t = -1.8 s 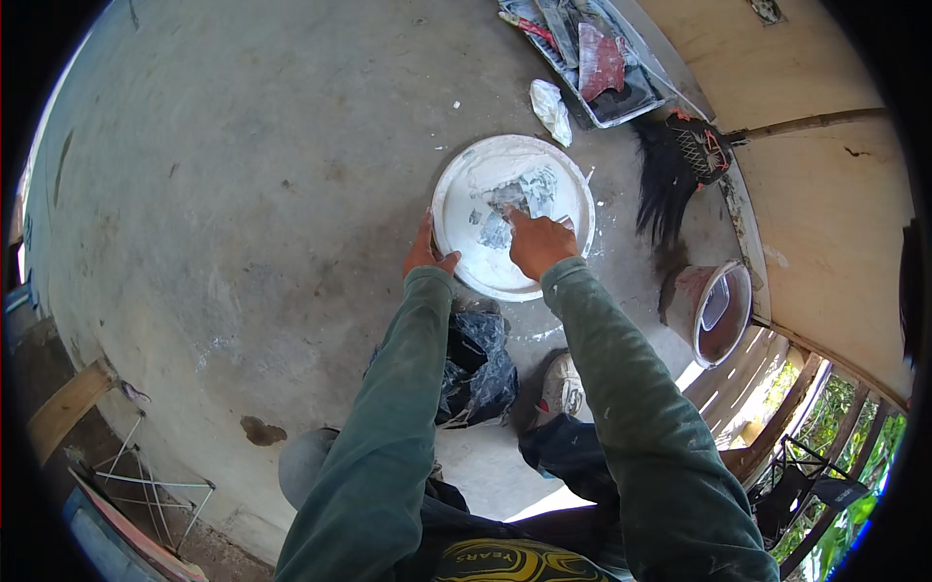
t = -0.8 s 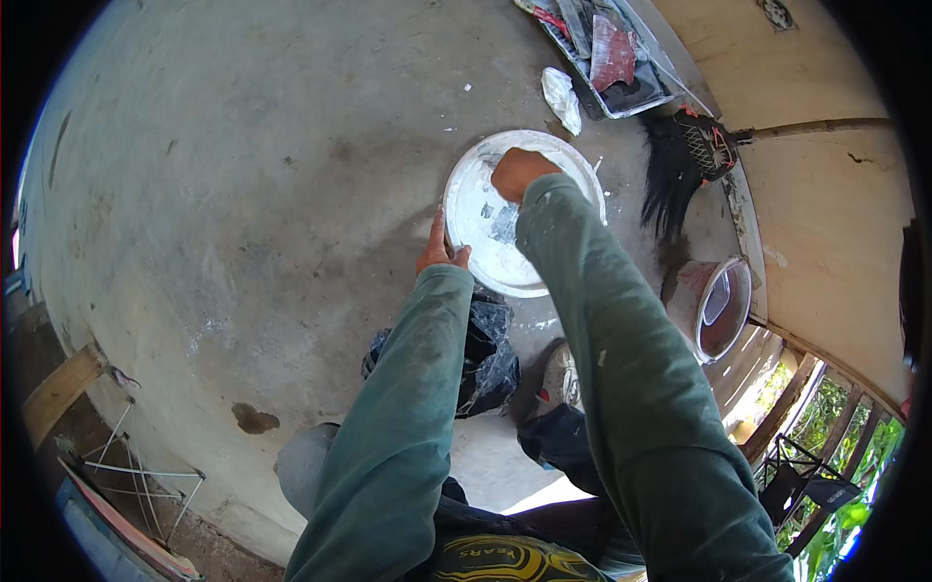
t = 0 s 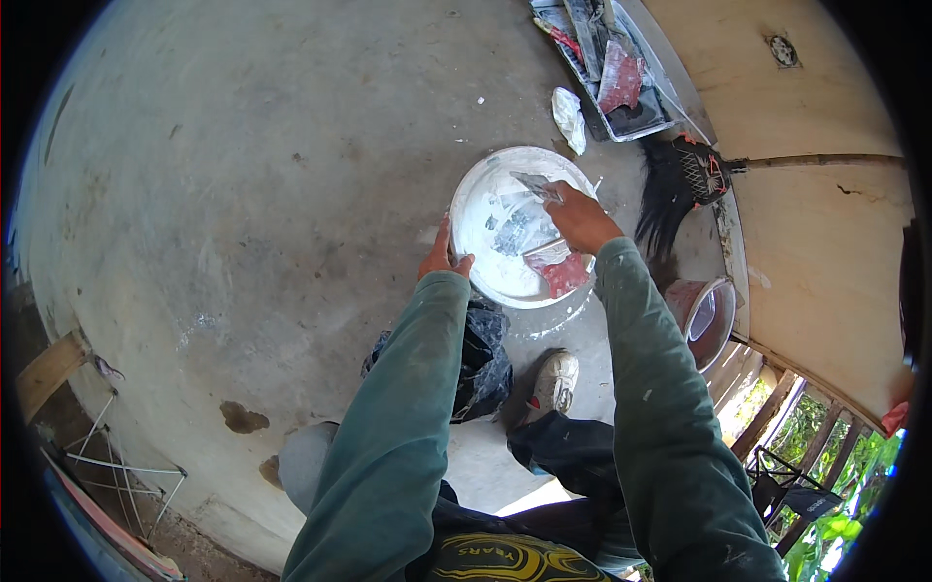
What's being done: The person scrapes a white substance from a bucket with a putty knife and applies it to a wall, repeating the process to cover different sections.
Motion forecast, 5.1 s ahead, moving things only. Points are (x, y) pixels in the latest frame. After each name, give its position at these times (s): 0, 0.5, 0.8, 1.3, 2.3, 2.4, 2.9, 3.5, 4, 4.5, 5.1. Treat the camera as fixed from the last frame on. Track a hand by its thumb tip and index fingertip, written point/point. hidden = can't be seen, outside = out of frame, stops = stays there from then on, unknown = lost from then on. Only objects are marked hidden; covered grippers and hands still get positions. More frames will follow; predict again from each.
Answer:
white round bucket lid: (524, 227) (512, 223) (524, 222) (522, 231) (519, 231) (519, 233) (521, 233) (525, 235) (520, 231) (527, 221) (569, 225)
metal putty knife: (540, 189) (514, 210) (522, 210) (519, 206) (548, 226) (553, 237) (549, 244) (517, 213) (532, 217) (557, 243) (689, 249)
red plastic scraper: (558, 269) (558, 269) (558, 269) (558, 269) (558, 269) (558, 269) (558, 269) (558, 269) (558, 269) (558, 269) (661, 294)
left hand: (467, 263)/(443, 219) (454, 259)/(428, 218) (462, 258)/(437, 213) (457, 260)/(436, 214) (453, 259)/(433, 214) (453, 261)/(434, 216) (453, 258)/(436, 212) (460, 260)/(441, 213) (456, 253)/(422, 219) (470, 225)/(455, 207) (498, 251)/(479, 206)
right hand: (548, 212)/(547, 204) (523, 247)/(525, 230) (528, 244)/(529, 223) (520, 230)/(525, 211) (546, 253)/(553, 237) (549, 260)/(555, 243) (548, 274)/(555, 258) (527, 236)/(527, 218) (533, 245)/(536, 217) (555, 275)/(585, 253) (685, 281)/(701, 255)

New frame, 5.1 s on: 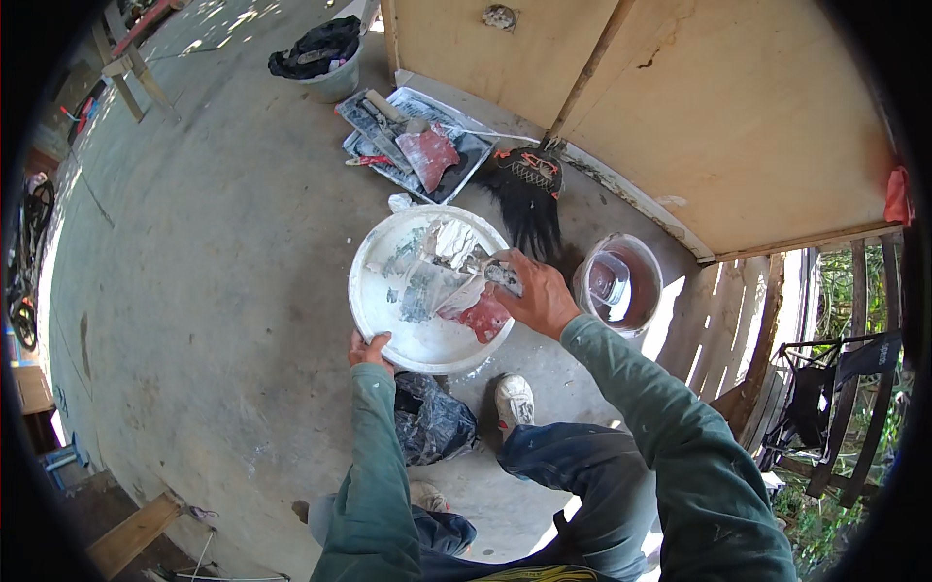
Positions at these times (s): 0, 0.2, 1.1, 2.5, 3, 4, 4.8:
white round bucket lid: (434, 290) (480, 301) (680, 558) outside outside outside outside
metal putty knife: (484, 265) (560, 298) outside hidden hidden hidden hidden
red plastic scraper: (476, 310) (521, 343) outside outside outside outside outside
left hand: (387, 335)/(370, 312) (416, 363)/(394, 328) (631, 577)/(642, 533) outside outside outside unknown
right hand: (495, 289)/(501, 260) (566, 340)/(584, 305) outside (777, 548)/(772, 539) unknown

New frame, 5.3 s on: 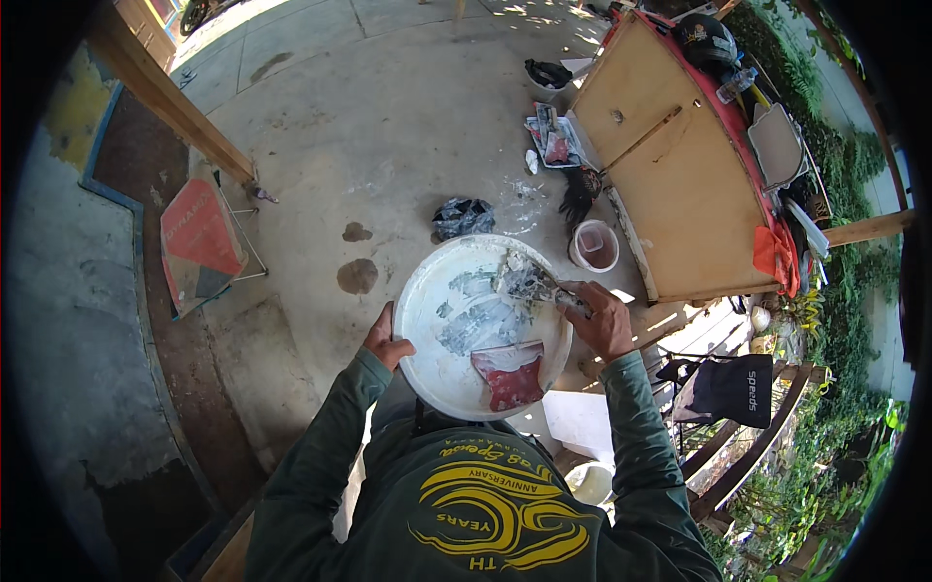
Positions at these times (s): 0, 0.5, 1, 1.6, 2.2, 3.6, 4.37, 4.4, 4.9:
white round bucket lid: (482, 327) (480, 337) (475, 341) (487, 318) (484, 323) (473, 311) (471, 313) (471, 313) (482, 318)
metal putty knife: (540, 287) (507, 278) (529, 295) (571, 276) (521, 238) (497, 297) (550, 293) (557, 295) (497, 304)
red plastic scraper: (510, 375) (498, 395) (492, 396) (520, 362) (515, 375) (499, 359) (497, 365) (496, 366) (504, 370)
left hand: (408, 349)/(411, 301) (405, 338)/(418, 296) (408, 337)/(416, 299) (419, 336)/(417, 293) (408, 324)/(416, 282) (397, 276)/(411, 270) (381, 275)/(398, 274) (379, 274)/(397, 273) (407, 276)/(418, 276)
right hand: (565, 308)/(567, 286) (543, 288)/(535, 263) (562, 322)/(557, 293) (585, 316)/(595, 295) (553, 266)/(552, 242) (530, 315)/(522, 290) (588, 315)/(581, 286) (595, 314)/(589, 286) (535, 328)/(526, 300)

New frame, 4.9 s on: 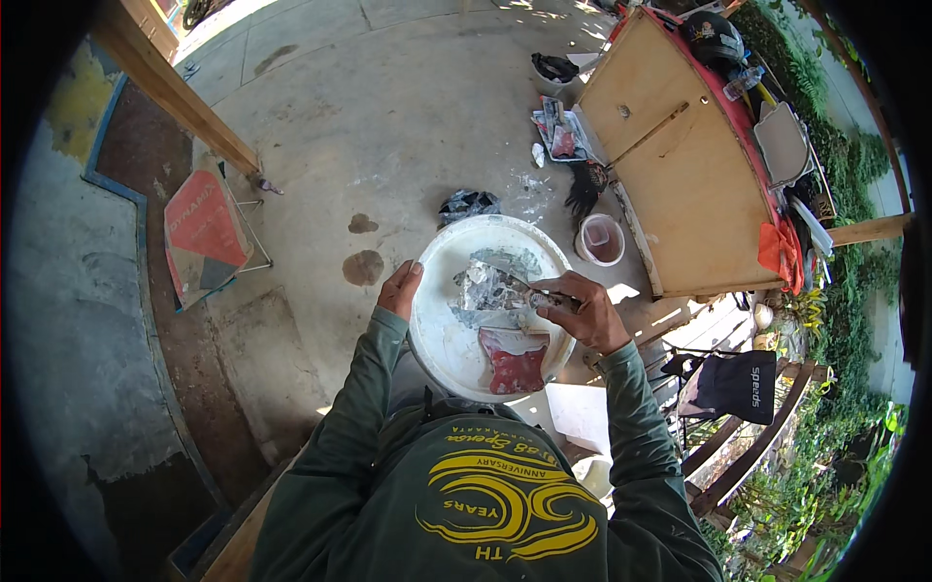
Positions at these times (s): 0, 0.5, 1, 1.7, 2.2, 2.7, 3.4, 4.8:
white round bucket lid: (492, 307) (457, 267) (450, 202) (453, 199) (454, 206) (487, 234) (488, 250) (467, 232)
metal putty knife: (508, 292) (542, 294) (476, 272) (504, 273) (532, 317) (541, 291) (505, 313) (506, 299)
red plastic scraper: (514, 359) (496, 297) (501, 212) (506, 205) (505, 214) (530, 257) (519, 281) (501, 249)
left hand: (418, 265)/(428, 265) (390, 266)/(388, 254) (383, 221)/(375, 217) (388, 221)/(380, 219) (387, 227)/(381, 223) (412, 231)/(410, 224) (423, 241)/(422, 237) (405, 254)/(401, 249)
right hand: (546, 317)/(538, 289) (565, 335)/(572, 308) (501, 337)/(486, 295) (530, 314)/(525, 290) (564, 348)/(556, 334) (581, 296)/(575, 287) (532, 329)/(530, 322) (537, 326)/(527, 323)

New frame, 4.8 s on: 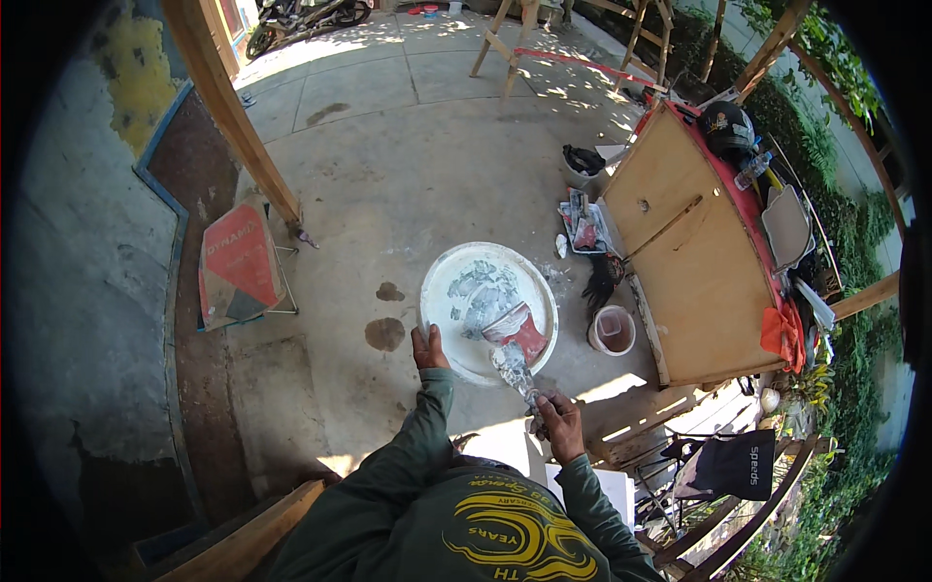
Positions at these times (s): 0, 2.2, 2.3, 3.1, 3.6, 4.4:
white round bucket lid: (488, 313) (468, 238) (471, 239) (496, 240) (523, 261) (528, 263)
metal putty knife: (517, 375) hidden hidden (598, 268) (577, 274) (519, 265)
red plastic scraper: (517, 332) (506, 242) (508, 243) (521, 243) (538, 264) (540, 265)
left hand: (431, 325)/(427, 321) (416, 249)/(416, 249) (417, 249)/(417, 249) (458, 235)/(455, 240) (496, 257)/(493, 260) (521, 273)/(520, 275)
right hand: (542, 401)/(533, 399) (603, 439)/(604, 442) (604, 440)/(604, 444) (605, 280)/(604, 281) (586, 282)/(584, 283) (530, 274)/(528, 275)

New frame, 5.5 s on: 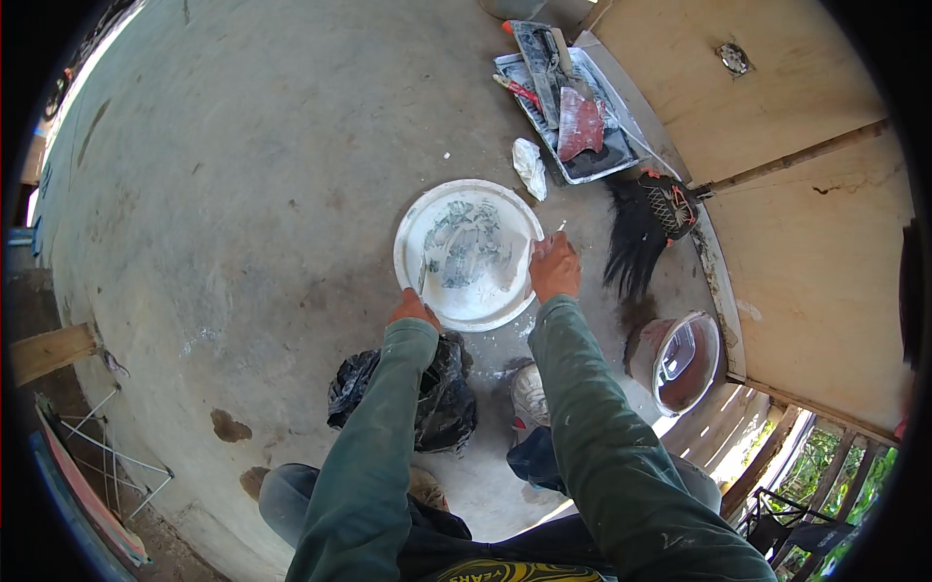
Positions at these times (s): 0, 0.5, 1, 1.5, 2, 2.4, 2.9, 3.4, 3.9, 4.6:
metal putty knife: (422, 281) (440, 271) (418, 277) (422, 278) (420, 283) (420, 284) (419, 280) (420, 276) (410, 279) (405, 281)
red plastic scraper: (536, 253) (521, 253) (518, 235) (487, 204) (485, 194) (484, 257) (513, 224) (501, 250) (466, 289) (449, 295)
right hand: (539, 249)/(551, 242) (526, 244)/(532, 241) (521, 224)/(527, 217) (489, 209)/(493, 204) (492, 193)/(488, 185) (500, 264)/(491, 262) (523, 232)/(519, 223) (508, 255)/(506, 249) (478, 299)/(476, 296) (468, 298)/(464, 294)

